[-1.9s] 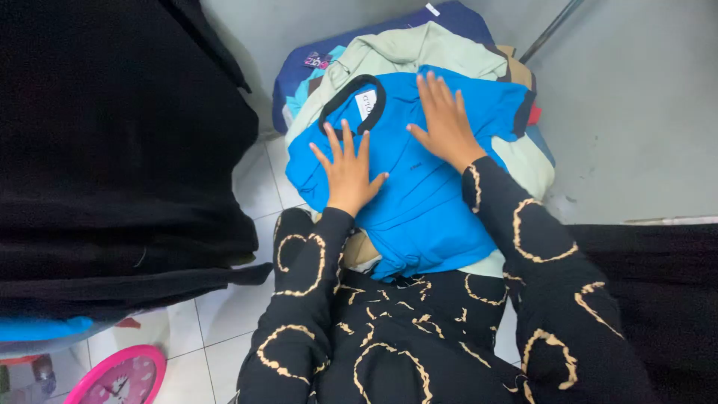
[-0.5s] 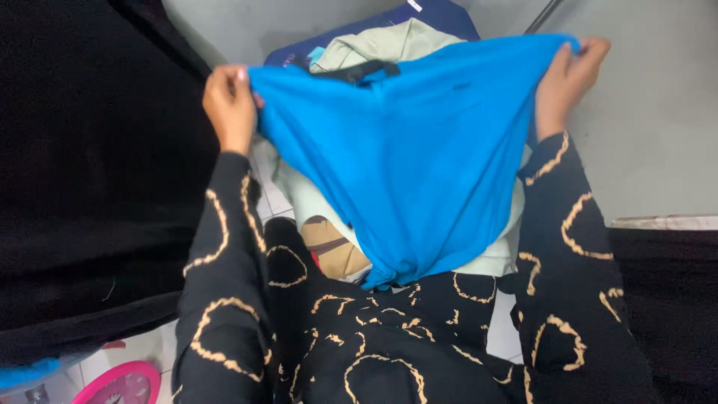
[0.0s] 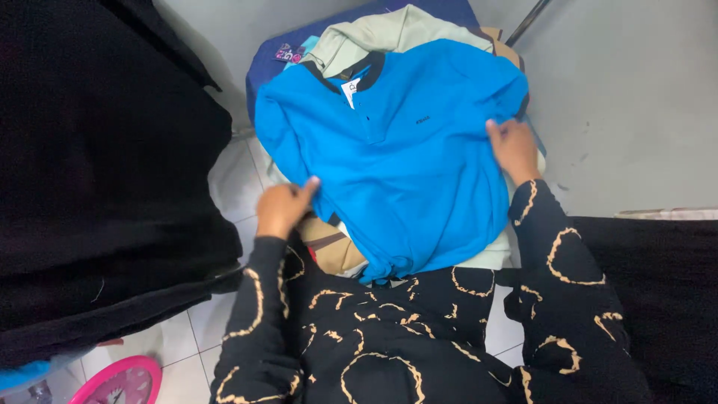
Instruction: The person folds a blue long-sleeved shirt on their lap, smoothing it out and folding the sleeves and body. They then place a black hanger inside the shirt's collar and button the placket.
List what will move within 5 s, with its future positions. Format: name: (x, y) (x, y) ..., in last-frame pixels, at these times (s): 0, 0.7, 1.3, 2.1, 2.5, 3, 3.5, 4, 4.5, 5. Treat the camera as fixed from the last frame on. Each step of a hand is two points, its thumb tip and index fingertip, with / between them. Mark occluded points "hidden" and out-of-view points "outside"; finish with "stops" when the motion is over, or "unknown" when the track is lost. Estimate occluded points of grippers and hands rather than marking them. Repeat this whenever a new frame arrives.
blue shirt with black collar: (398, 163) (400, 178) (398, 216) (394, 205) (390, 201) (391, 199) (397, 202) (405, 195) (398, 191) (388, 194)
left hand: (318, 181)/(301, 206) (338, 216)/(309, 197) (302, 174)/(281, 151) (323, 143)/(323, 129) (344, 129)/(351, 122) (345, 120)/(345, 120) (387, 159)/(380, 140) (388, 162)/(384, 136) (387, 161)/(382, 134) (384, 161)/(380, 140)
right hand: (487, 124)/(501, 139) (500, 171)/(525, 159) (489, 124)/(495, 106) (441, 112)/(441, 93) (389, 137)/(378, 126) (384, 138)/(382, 133) (381, 144)/(376, 133) (448, 124)/(462, 103) (393, 120)/(399, 94) (359, 126)/(357, 115)

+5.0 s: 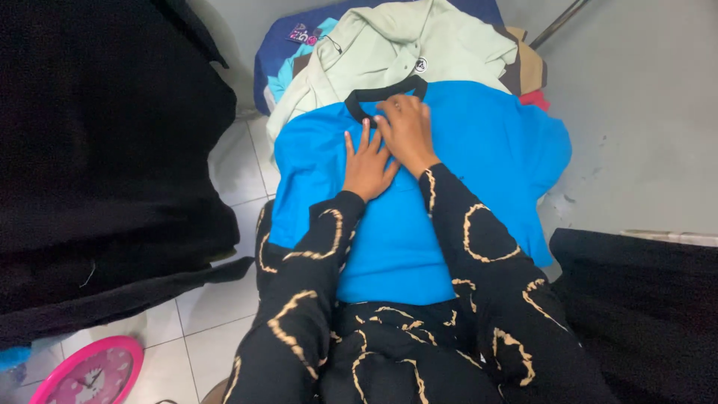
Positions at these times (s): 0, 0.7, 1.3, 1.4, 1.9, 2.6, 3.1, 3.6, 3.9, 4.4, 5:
blue shirt with black collar: (402, 200) (387, 201) (385, 196) (386, 196) (389, 195) (404, 201) stops
left hand: (398, 160)/(397, 136) (265, 147)/(262, 147) (261, 145)/(252, 145) (264, 143)/(255, 141) (335, 178)/(306, 144) (331, 146)/(319, 115) (352, 163)/(339, 131) (355, 167)/(338, 134) (384, 182)/(378, 151) (395, 184)/(387, 152) (396, 185)/(387, 152)
right hand: (377, 119)/(376, 107) (365, 89)/(368, 88) (355, 91)/(363, 89) (355, 91)/(363, 89) (361, 85)/(367, 82) (336, 156)/(330, 128) (335, 210)/(350, 174) (350, 214)/(350, 189) (388, 190)/(388, 162) (409, 189)/(427, 149) (403, 174)/(423, 129)

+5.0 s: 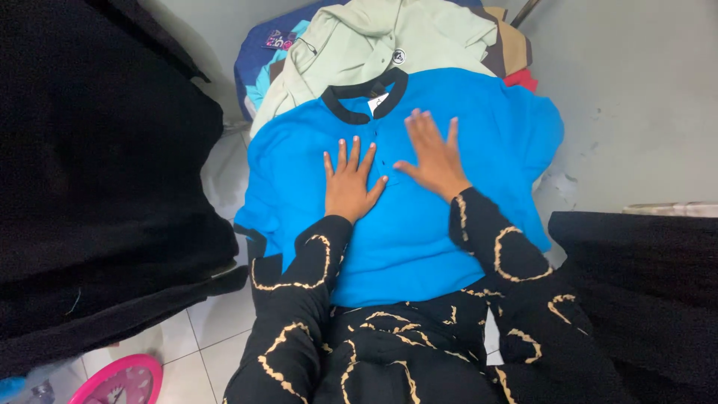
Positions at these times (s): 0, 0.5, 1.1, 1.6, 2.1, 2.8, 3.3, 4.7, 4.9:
left hand: (386, 177)/(374, 145) (386, 178)/(376, 146) (387, 179)/(373, 146) (387, 178)/(376, 146) (385, 182)/(375, 149) (346, 190)/(330, 159) (357, 153)/(341, 111) (327, 220)/(302, 190) (366, 215)/(346, 180)
right hand: (391, 165)/(407, 119) (389, 149)/(406, 103) (414, 126)/(430, 83) (425, 122)/(456, 93) (383, 162)/(407, 129) (363, 177)/(374, 142) (360, 178)/(368, 145) (402, 199)/(428, 167) (364, 202)/(386, 165)

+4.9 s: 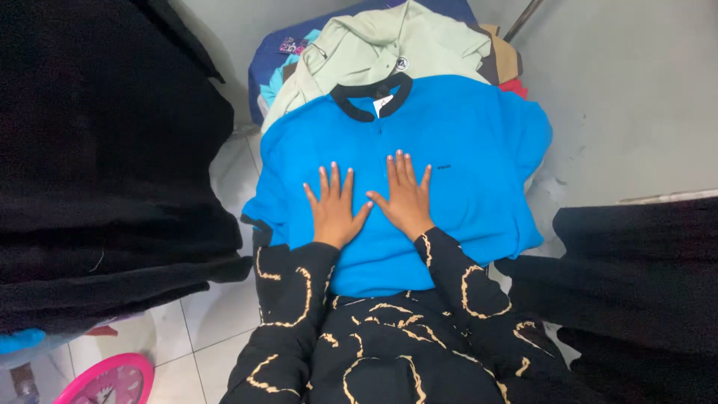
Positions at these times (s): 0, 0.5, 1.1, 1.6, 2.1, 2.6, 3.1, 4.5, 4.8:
blue shirt with black collar: (393, 186) (393, 186) (393, 186) (400, 187) (363, 202) (394, 209) (411, 204) (393, 167) (398, 192)
left hand: (370, 205)/(352, 172) (345, 224)/(320, 189) (366, 184)/(344, 152) (366, 174)/(345, 146) (340, 176)/(347, 172) (383, 220)/(390, 231) (316, 222)/(322, 225) (285, 201)/(287, 190) (262, 262)/(243, 246)
right hand: (368, 193)/(389, 159) (431, 183)/(458, 158) (432, 162)/(453, 136) (506, 132)/(511, 131) (350, 249)/(341, 238) (438, 153)/(427, 141) (563, 141)/(577, 120) (507, 139)/(530, 146) (525, 184)/(544, 178)

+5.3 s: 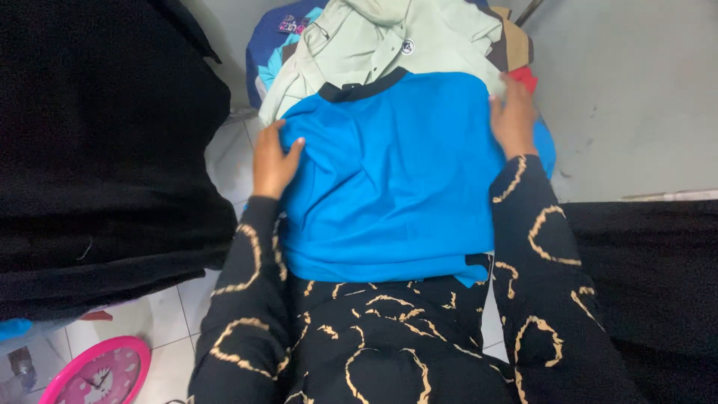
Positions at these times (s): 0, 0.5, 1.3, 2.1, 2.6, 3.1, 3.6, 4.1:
left hand: (301, 142)/(283, 122) (247, 108)/(245, 98) (341, 167)/(314, 130) (349, 137)/(327, 95) (376, 125)/(358, 83) (376, 130)/(354, 87) (346, 188)/(322, 154) (381, 204)/(369, 170)
right hand: (493, 98)/(502, 76) (519, 83)/(530, 83) (432, 144)/(452, 112) (447, 103)/(468, 74) (378, 121)/(391, 79) (408, 107)/(425, 73) (451, 159)/(475, 131) (381, 183)/(389, 154)

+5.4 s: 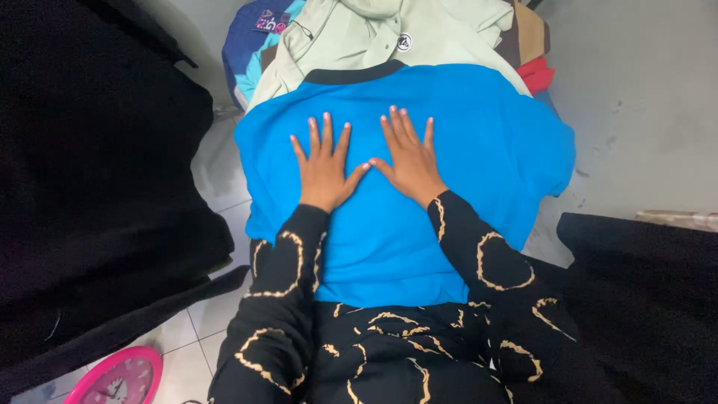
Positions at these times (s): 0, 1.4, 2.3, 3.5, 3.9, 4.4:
blue shirt with black collar: (390, 185) (366, 204) (390, 179) (381, 186) (390, 209) (392, 210)
left hand: (368, 166)/(349, 126) (359, 153)/(325, 120) (270, 104)/(262, 99) (263, 117)/(259, 109) (283, 209)/(285, 201) (273, 171)/(268, 159)
right hand: (370, 159)/(383, 117) (387, 198)/(379, 182) (507, 90)/(499, 78) (488, 78)/(487, 64) (516, 155)/(507, 147) (533, 101)/(531, 97)

